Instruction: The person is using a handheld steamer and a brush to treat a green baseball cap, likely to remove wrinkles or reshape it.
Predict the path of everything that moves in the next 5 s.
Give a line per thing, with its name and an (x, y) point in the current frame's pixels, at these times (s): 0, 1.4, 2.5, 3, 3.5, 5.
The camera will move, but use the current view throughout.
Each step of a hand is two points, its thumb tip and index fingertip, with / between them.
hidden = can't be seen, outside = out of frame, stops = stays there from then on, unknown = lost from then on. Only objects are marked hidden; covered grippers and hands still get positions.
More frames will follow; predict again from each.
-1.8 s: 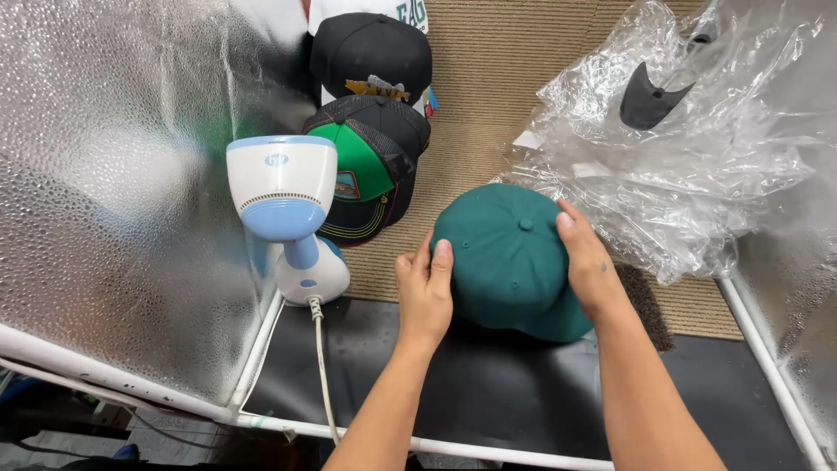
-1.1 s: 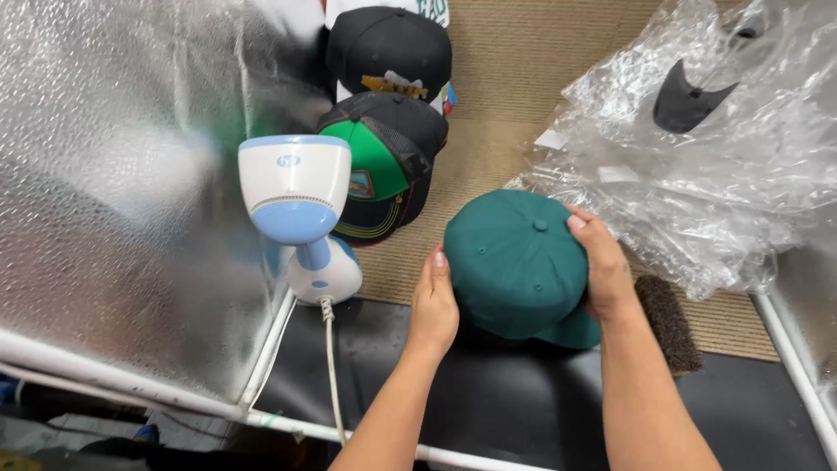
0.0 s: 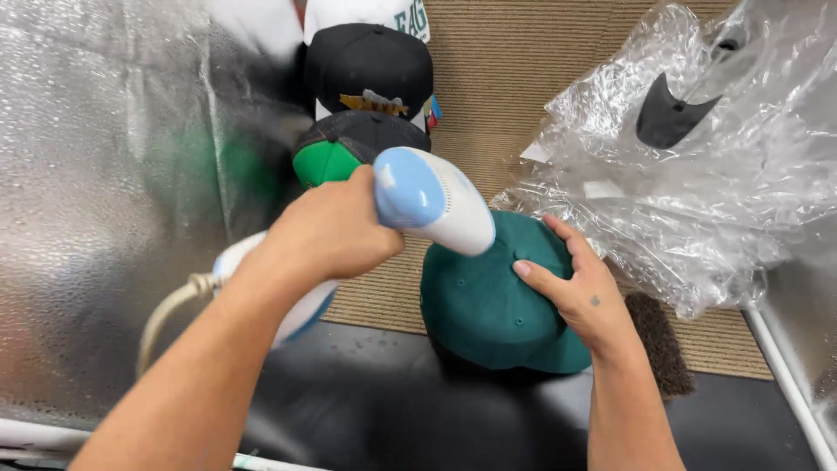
white and blue handheld steamer: (347, 242) (400, 167) (400, 170) (412, 161) (422, 153) (385, 190)
left hand: (394, 239)/(371, 198) (440, 182)/(438, 181) (437, 199)/(438, 194) unknown

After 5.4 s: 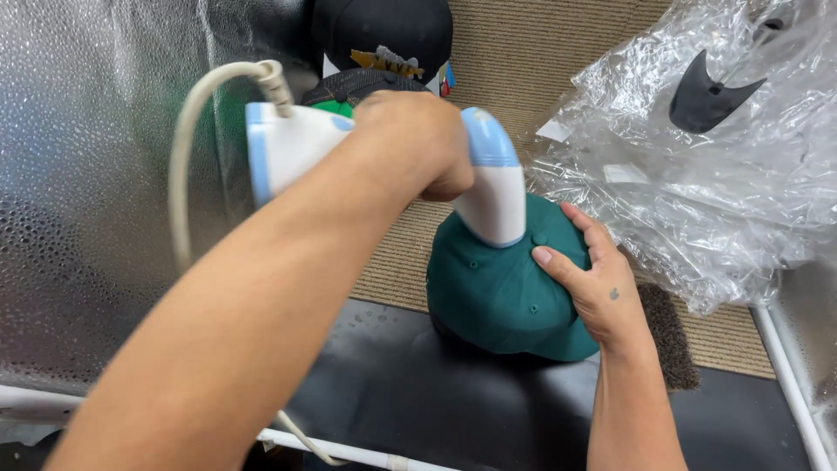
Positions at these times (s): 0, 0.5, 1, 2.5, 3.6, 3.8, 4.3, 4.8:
dark green baseball cap: (510, 277) (512, 279) (510, 279) (513, 276) (530, 278) stops
white and blue handheld steamer: (386, 160) (402, 148) (401, 151) (339, 314) (395, 369) (387, 382) (415, 389) (418, 398)
left hand: (425, 184)/(424, 168) (436, 178)/(436, 171) (441, 179)/(441, 166) (397, 295)/(357, 271) (419, 338)/(416, 347) (405, 347)/(403, 352) (431, 344)/(433, 362) (435, 357)/(435, 368)
right hand: (533, 250)/(565, 208) (540, 255)/(565, 205) (542, 253)/(564, 205) (535, 251)/(562, 204) (582, 224)/(568, 195) (539, 203)/(542, 190) (536, 211)/(529, 195) (535, 211)/(529, 197)

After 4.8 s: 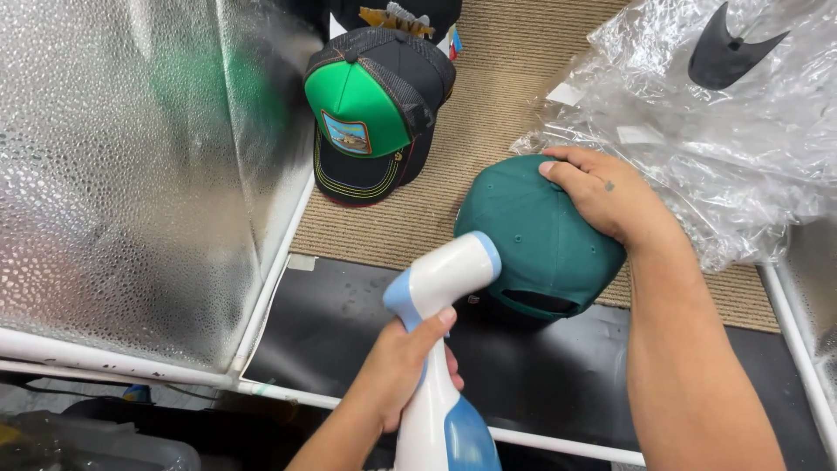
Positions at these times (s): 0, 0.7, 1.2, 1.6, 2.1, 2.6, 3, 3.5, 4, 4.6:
white and blue handheld steamer: (434, 353) (417, 338) (400, 321) (387, 284) (375, 307) (399, 208) (396, 205) (411, 215) (414, 220) (372, 223)
left hand: (450, 313)/(449, 326) (437, 294)/(433, 307) (428, 279)/(420, 293) (422, 242)/(410, 258) (423, 270)/(407, 269) (463, 219)/(431, 172) (466, 215)/(445, 170) (477, 208)/(487, 202) (490, 210)/(502, 205) (439, 215)/(438, 192)
right hand: (550, 166)/(541, 154) (549, 166)/(539, 155) (546, 169)/(536, 157) (547, 165)/(538, 156) (550, 162)/(540, 155) (565, 154)/(545, 152) (566, 158)/(542, 151) stops

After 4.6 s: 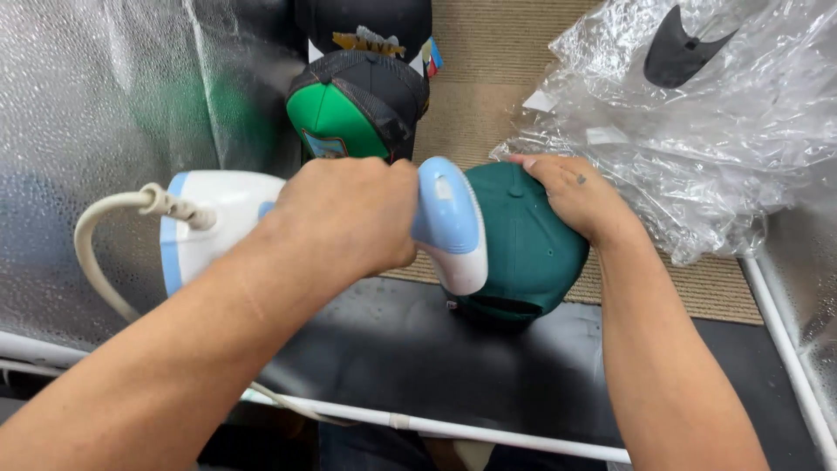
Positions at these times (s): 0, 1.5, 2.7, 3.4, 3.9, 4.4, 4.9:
white and blue handheld steamer: (333, 228) (360, 313) (394, 344) (360, 265) (384, 186) (371, 202) (418, 235)
left hand: (395, 217)/(397, 196) (402, 271)/(393, 267) (410, 286)/(411, 308) (393, 230)/(390, 235) (430, 190)/(419, 166) (416, 200)/(412, 184) (488, 221)/(492, 220)
right hand: (529, 160)/(508, 158) (517, 164)/(504, 157) (520, 163)/(501, 163) (515, 158)/(496, 164) (511, 161)/(497, 159) (512, 164)/(499, 161) (523, 171)/(500, 172)

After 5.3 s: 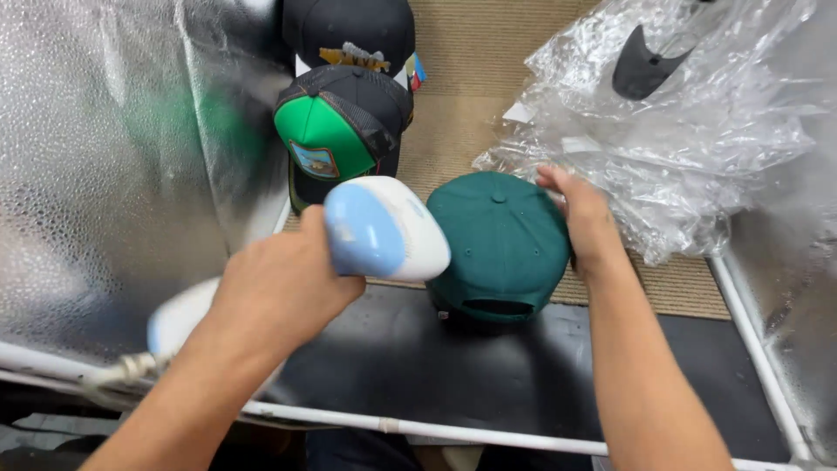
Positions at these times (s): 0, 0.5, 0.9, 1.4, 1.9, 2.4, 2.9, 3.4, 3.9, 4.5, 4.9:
dark green baseball cap: (498, 245) (492, 250) (476, 249) (493, 251) (499, 252) (493, 254) (493, 257) stops
white and blue handheld steamer: (307, 268) (416, 318) (381, 339) (397, 293) (415, 266) (348, 234) (369, 166) (372, 154) (384, 148) (367, 152) (388, 138)
left hand: (353, 281)/(320, 247) (431, 282)/(420, 273) (394, 302)/(393, 303) (405, 259)/(401, 258) (429, 226)/(411, 233) (404, 226)/(357, 188) (420, 176)/(395, 150) (417, 172)/(398, 146) (425, 161)/(411, 135) (408, 169)/(393, 144) (424, 154)/(414, 137)
right hand: (557, 177)/(536, 173) (563, 251)/(537, 233) (562, 215)/(554, 199) (559, 210)/(568, 194) (538, 211)/(566, 203) (497, 165)/(492, 157) (502, 161)/(487, 154) stops

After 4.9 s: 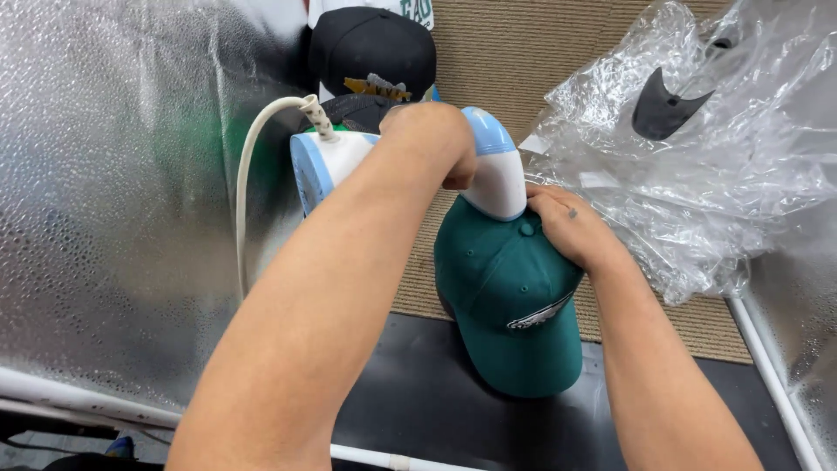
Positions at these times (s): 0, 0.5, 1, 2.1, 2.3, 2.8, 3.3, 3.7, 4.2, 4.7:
white and blue handheld steamer: (408, 165) (393, 170) (396, 175) (424, 384) (430, 382) (422, 362) (397, 351) (381, 344) (362, 324) (364, 317)
left hand: (445, 183)/(433, 164) (440, 190)/(428, 165) (443, 189)/(432, 173) (440, 325)/(441, 350) (443, 321)/(446, 344) (429, 303)/(435, 329) (418, 289)/(413, 317) (415, 293)/(404, 317) (406, 286)/(404, 287) (402, 284)/(398, 292)

